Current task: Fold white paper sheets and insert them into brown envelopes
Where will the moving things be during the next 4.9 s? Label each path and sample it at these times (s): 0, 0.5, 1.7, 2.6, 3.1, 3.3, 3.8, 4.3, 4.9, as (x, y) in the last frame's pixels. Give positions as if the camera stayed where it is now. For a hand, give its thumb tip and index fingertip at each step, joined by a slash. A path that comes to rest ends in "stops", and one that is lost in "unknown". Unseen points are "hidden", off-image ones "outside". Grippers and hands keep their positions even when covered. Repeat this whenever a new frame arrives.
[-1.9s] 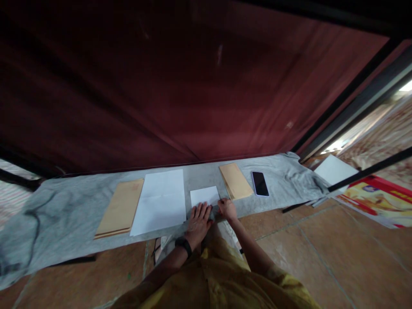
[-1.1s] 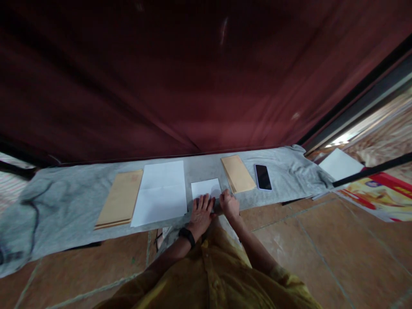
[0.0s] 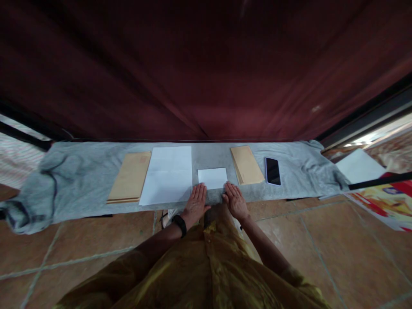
folded white paper: (212, 179) (211, 177) (212, 177) (212, 177) (212, 176) (212, 175) (216, 170) (214, 175) (215, 177)
left hand: (209, 206)/(206, 188) (207, 205)/(206, 188) (206, 183)/(203, 172) (216, 189)/(215, 180) (220, 190)/(218, 179) (220, 186)/(219, 175) (210, 166)/(212, 168) (205, 176)/(203, 174) (204, 183)/(201, 175)
right hand: (224, 197)/(224, 185) (211, 183)/(211, 174) (219, 179)/(221, 170) (226, 178)/(225, 170) (229, 175)/(228, 173) (231, 173)/(227, 172) (229, 176)/(226, 175) (226, 182)/(226, 181) (229, 178)/(229, 172)

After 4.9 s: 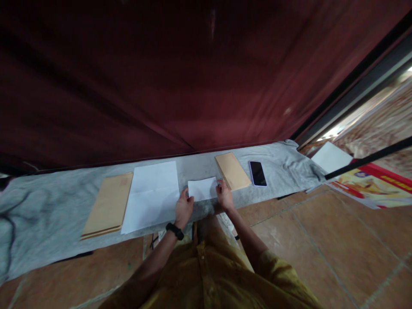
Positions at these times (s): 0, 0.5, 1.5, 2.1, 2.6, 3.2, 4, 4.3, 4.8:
left hand: (192, 197)/(188, 189) (192, 198)/(187, 189) (200, 211)/(202, 202) (207, 214)/(206, 201) (208, 214)/(206, 200) (209, 215)/(205, 200) (204, 216)/(196, 202) (201, 212)/(196, 201) (174, 210)/(171, 198)
right hand: (217, 187)/(216, 181) (217, 187)/(215, 181) (218, 189)/(216, 181) (218, 187)/(216, 181) (218, 186)/(216, 181) (206, 202)/(203, 196) (217, 207)/(214, 197) (209, 201)/(206, 192) (195, 199)/(192, 190)

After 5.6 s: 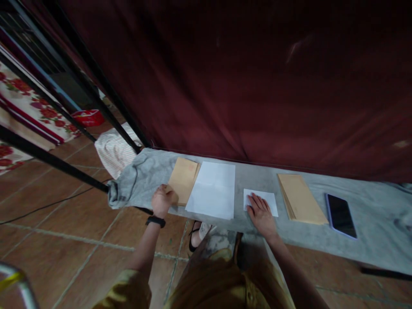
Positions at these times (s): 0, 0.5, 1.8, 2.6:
brown envelope: (182, 180) (173, 174) (220, 203) (224, 206)
left hand: (172, 192)/(170, 189) (181, 191)/(176, 191) unknown
right hand: (249, 208)/(248, 197) (251, 207)/(249, 197) (240, 211)/(237, 212) (245, 214)/(243, 214)

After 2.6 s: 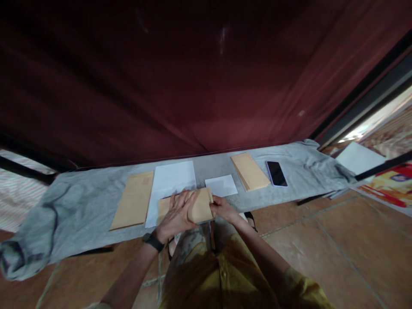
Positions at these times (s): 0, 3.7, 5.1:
left hand: (196, 225)/(195, 192) (193, 217)/(200, 192) (185, 215)/(189, 186)
right hand: (206, 206)/(205, 206) (216, 202)/(213, 201) unknown

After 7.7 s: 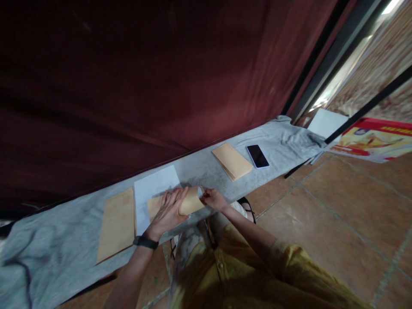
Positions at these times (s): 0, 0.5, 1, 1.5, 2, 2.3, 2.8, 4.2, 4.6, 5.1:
brown envelope: (176, 204) (195, 175) (201, 177) stops
left hand: (186, 213)/(187, 188) (195, 201)/(183, 187) (204, 197)/(194, 187) (195, 204)/(191, 191) (200, 202)/(202, 193) (199, 202)/(203, 196) (199, 204)/(203, 199) (200, 203)/(203, 201) (199, 198)/(202, 198) (212, 207)/(212, 196)
right hand: (202, 201)/(204, 200) (207, 188)/(210, 190) (206, 192)/(209, 197) (215, 195)/(212, 192) (213, 195)/(209, 191) (213, 196)/(210, 192) (212, 196)/(210, 192) (214, 197)/(210, 194) (213, 192)/(211, 192) (213, 191)/(210, 192)

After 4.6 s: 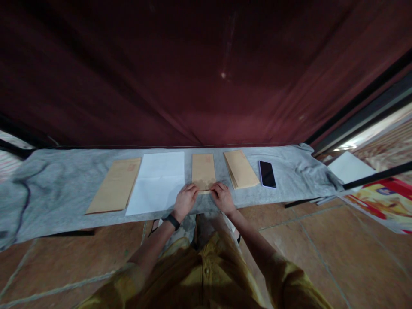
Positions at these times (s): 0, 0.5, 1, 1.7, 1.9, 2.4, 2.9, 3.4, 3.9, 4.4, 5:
left hand: (197, 191)/(199, 193) (207, 205)/(210, 195) (204, 205)/(206, 193) (199, 202)/(198, 191) (195, 204)/(197, 192) (199, 202)/(198, 191) (204, 203)/(203, 194) (199, 200)/(196, 193) (195, 190)/(189, 180) (204, 204)/(211, 192) (208, 208)/(205, 195)
right hand: (212, 192)/(210, 191) (213, 191)/(210, 190) (208, 204)/(206, 192) (210, 202)/(209, 192) (200, 204)/(199, 194) (211, 202)/(209, 192) (213, 202)/(210, 192) (213, 202)/(210, 192) (214, 202)/(210, 192) (210, 207)/(206, 195) (214, 205)/(210, 195)

